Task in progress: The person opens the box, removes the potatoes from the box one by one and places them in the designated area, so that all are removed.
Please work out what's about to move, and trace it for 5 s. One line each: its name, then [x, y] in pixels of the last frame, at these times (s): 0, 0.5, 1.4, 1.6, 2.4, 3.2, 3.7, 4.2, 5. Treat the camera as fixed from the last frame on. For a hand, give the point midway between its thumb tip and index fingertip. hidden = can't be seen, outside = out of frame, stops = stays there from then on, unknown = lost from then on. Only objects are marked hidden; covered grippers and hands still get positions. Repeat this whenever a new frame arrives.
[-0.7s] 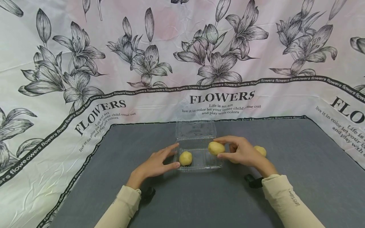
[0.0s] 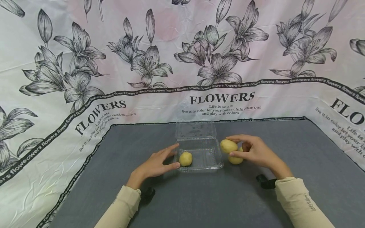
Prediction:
oval yellow potato: [229, 147] [238, 143] [246, 140] [249, 140] [259, 139] [258, 148] [252, 152] [250, 160] [245, 170]
right hand: [230, 147] [238, 142] [247, 140] [250, 139] [260, 139] [259, 146] [253, 152] [251, 158] [247, 168]

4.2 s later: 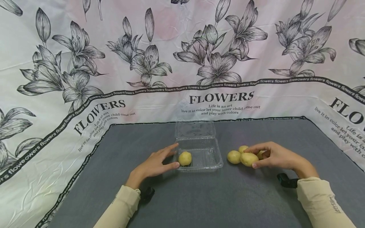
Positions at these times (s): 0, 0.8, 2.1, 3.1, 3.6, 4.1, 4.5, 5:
oval yellow potato: [249, 160] [245, 170] stops
right hand: [251, 158] [246, 168] [246, 169] [246, 167] [247, 165] [244, 158] [240, 156] [234, 156]

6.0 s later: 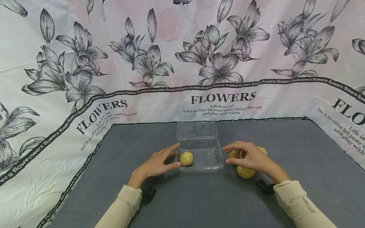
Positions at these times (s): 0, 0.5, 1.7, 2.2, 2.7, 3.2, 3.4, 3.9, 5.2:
right hand: [227, 155] [222, 156] [214, 157] [210, 157] [204, 157] [198, 157] [196, 158] [194, 158] [189, 156]

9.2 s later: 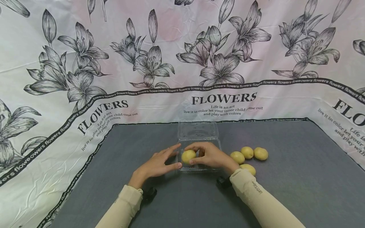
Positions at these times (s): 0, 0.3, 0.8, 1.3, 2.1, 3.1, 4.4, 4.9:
round yellow potato: [189, 157] [190, 156] [193, 157] [195, 158] [199, 156] [207, 152] [220, 151] [225, 152]
right hand: [190, 156] [191, 155] [194, 155] [196, 157] [200, 155] [208, 150] [222, 150] [227, 150]

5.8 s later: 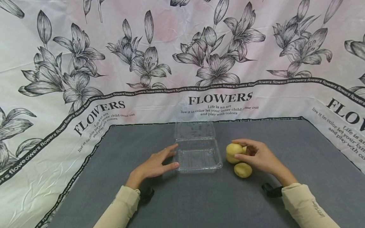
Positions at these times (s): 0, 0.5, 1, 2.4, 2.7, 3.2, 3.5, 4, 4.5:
round yellow potato: [234, 151] [239, 151] [244, 152] [255, 157] [256, 160] [258, 164] stops
right hand: [236, 148] [240, 149] [245, 150] [255, 154] [257, 157] [258, 160] stops

